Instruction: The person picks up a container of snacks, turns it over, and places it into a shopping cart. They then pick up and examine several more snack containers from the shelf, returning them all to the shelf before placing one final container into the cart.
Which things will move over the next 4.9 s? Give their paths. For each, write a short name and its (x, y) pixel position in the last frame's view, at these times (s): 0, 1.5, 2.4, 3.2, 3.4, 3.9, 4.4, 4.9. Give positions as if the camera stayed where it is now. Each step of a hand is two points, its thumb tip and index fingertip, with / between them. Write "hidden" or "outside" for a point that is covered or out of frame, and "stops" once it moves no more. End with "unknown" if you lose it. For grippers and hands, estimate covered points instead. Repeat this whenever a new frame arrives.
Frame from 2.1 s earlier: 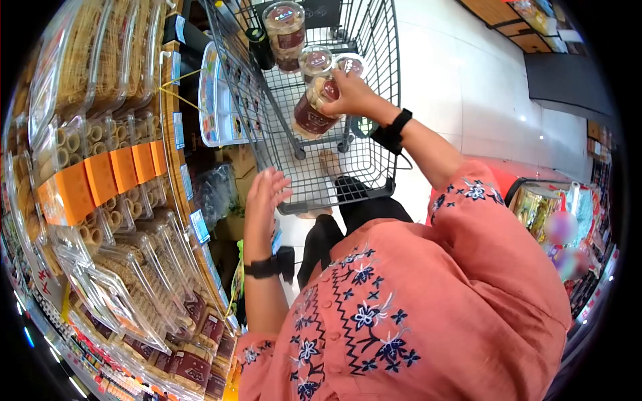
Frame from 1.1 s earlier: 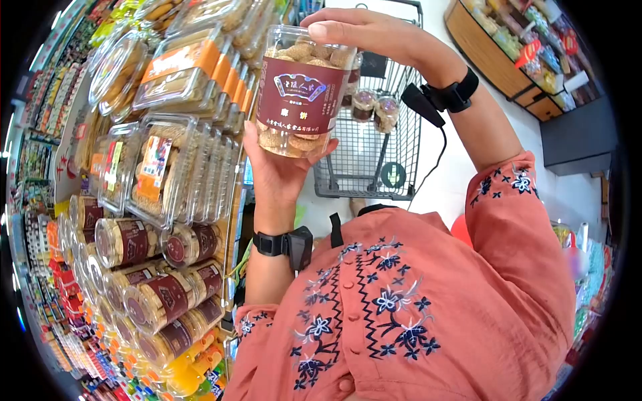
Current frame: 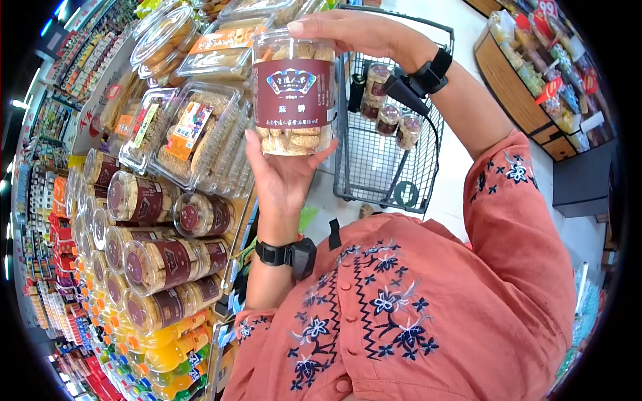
clear cookie jar with maroon label: (294, 93) (268, 115) (239, 160) (246, 167) (249, 169) (263, 169) (244, 170) (235, 192)
left hand: (245, 129)/(284, 103) (227, 160)/(260, 122) (216, 186)/(247, 150) (216, 189)/(242, 155) (223, 185)/(250, 155) (226, 183)/(273, 160) (223, 189)/(258, 163) (216, 196)/(252, 174)
right hand: (292, 33)/(288, 41) (254, 53)/(249, 51) (260, 188)/(206, 118) (266, 214)/(210, 126) (270, 217)/(206, 134) (270, 195)/(219, 130) (268, 204)/(216, 132) (256, 236)/(188, 176)

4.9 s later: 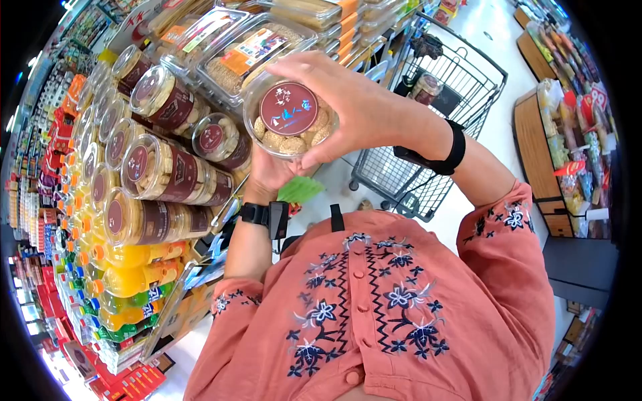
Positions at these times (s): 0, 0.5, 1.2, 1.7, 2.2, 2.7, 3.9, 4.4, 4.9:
clear cookie jar with maroon label: (290, 115) (269, 123) (264, 135) (216, 124) (198, 118) stops
left hand: (259, 119)/(301, 113) (237, 131)/(276, 124) (224, 149)/(267, 140) (188, 164)/(235, 140) (211, 171)/(251, 161) (218, 167)/(252, 159) (212, 166)/(247, 160) (210, 158)/(245, 150) (210, 155)/(249, 147)
right hand: (308, 156)/(274, 67) (276, 163)/(236, 83) (254, 162)/(211, 104) (196, 147)/(159, 95) (176, 135)/(162, 79) (170, 133)/(160, 79) (173, 120)/(168, 66) (214, 104)/(213, 68) (234, 104)/(230, 76)

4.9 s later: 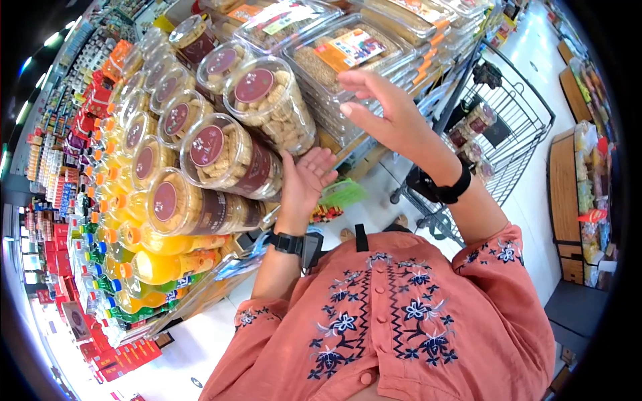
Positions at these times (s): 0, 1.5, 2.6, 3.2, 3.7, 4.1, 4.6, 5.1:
clear cookie jar with maroon label: (483, 170) (483, 170) (469, 176) (486, 144) (470, 141) (440, 116) (364, 118) (321, 136)
left hand: (282, 150)/(322, 148) (433, 144)/(440, 158) (435, 149)/(440, 160) (450, 132)/(448, 148) (445, 119)/(464, 134) (396, 114)/(430, 112) (309, 147)/(355, 117) (287, 163)/(320, 133)
right hand: (347, 109)/(342, 76) (468, 163)/(475, 160) (468, 169)/(481, 166) (491, 154)/(499, 126) (492, 152)/(487, 97) (469, 141)/(462, 66) (402, 148)/(371, 52) (360, 170)/(333, 71)

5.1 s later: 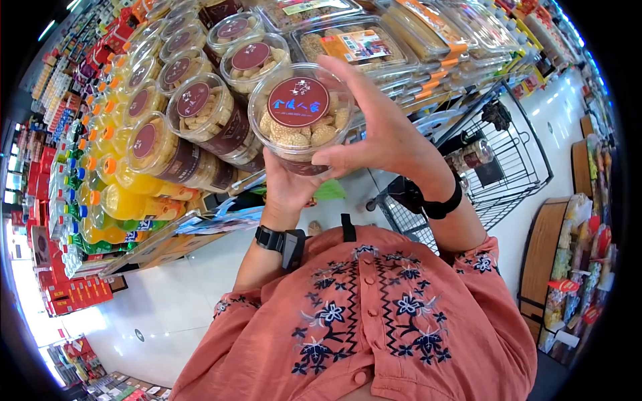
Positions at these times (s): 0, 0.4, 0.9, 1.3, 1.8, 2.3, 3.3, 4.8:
clear cookie jar with maroon label: (301, 117) (299, 118) (308, 118) (304, 118) (301, 138) (339, 171) (374, 185) (351, 121)
left hand: (265, 135)/(306, 117) (263, 138)/(302, 120) (259, 131)/(309, 115) (254, 126)/(307, 112) (253, 134)/(307, 122) (266, 169)/(306, 141) (288, 187)/(307, 145) (272, 153)/(314, 123)
right hand: (322, 155)/(323, 59) (320, 159)/(327, 61) (333, 117)/(330, 45) (337, 76)/(332, 44) (339, 84)/(325, 55) (372, 116)/(352, 69) (386, 125)/(362, 54) (350, 155)/(350, 31)

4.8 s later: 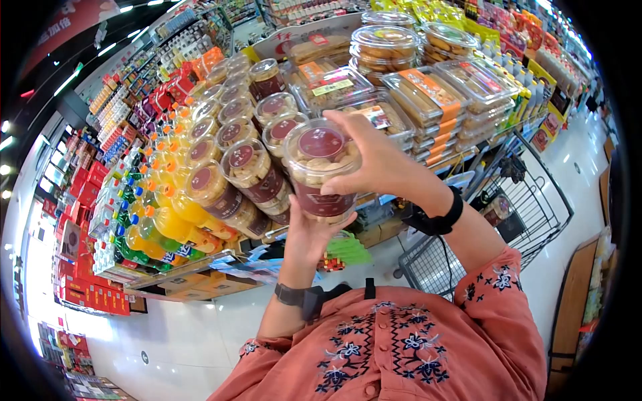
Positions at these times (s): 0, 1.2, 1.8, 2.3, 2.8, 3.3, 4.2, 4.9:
clear cookie jar with maroon label: (282, 136) (282, 136) (282, 136) (282, 136) (292, 145) (293, 133) (287, 128) (287, 128)
clear cookie jar with maroon label: (322, 165) (278, 91) (279, 71) (293, 88) (333, 150) (329, 184) (320, 185) (309, 180)
left hand: (290, 194)/(322, 178) (290, 187)/(310, 190) (292, 186)/(311, 190) (299, 192)/(314, 193) (317, 193)/(329, 196) (315, 178)/(325, 178) (313, 188)/(327, 184) (299, 200)/(315, 203)
right hand: (328, 188)/(331, 114) (260, 88)/(269, 45) (253, 56)/(267, 20) (263, 64)/(281, 28) (320, 182)/(324, 102) (321, 208)/(320, 149) (315, 209)/(312, 158) (304, 198)/(307, 161)

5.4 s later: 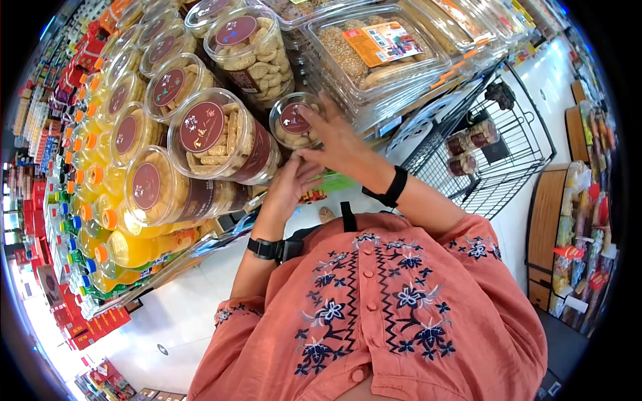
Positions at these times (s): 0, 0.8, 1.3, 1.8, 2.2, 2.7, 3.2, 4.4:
left hand: (294, 154)/(312, 152) (301, 164)/(315, 165) (268, 200)/(274, 195) (272, 188)/(238, 175) (275, 185)/(240, 173) (278, 198)/(264, 189) (277, 198)/(263, 190) (275, 213)/(270, 205)
right hand: (302, 152)/(301, 106) (329, 165)/(325, 143) (349, 168)/(343, 157) (345, 174)/(341, 163) (329, 174)/(324, 161) (320, 172)/(318, 158) (318, 166)/(317, 152) (313, 163)/(308, 139)

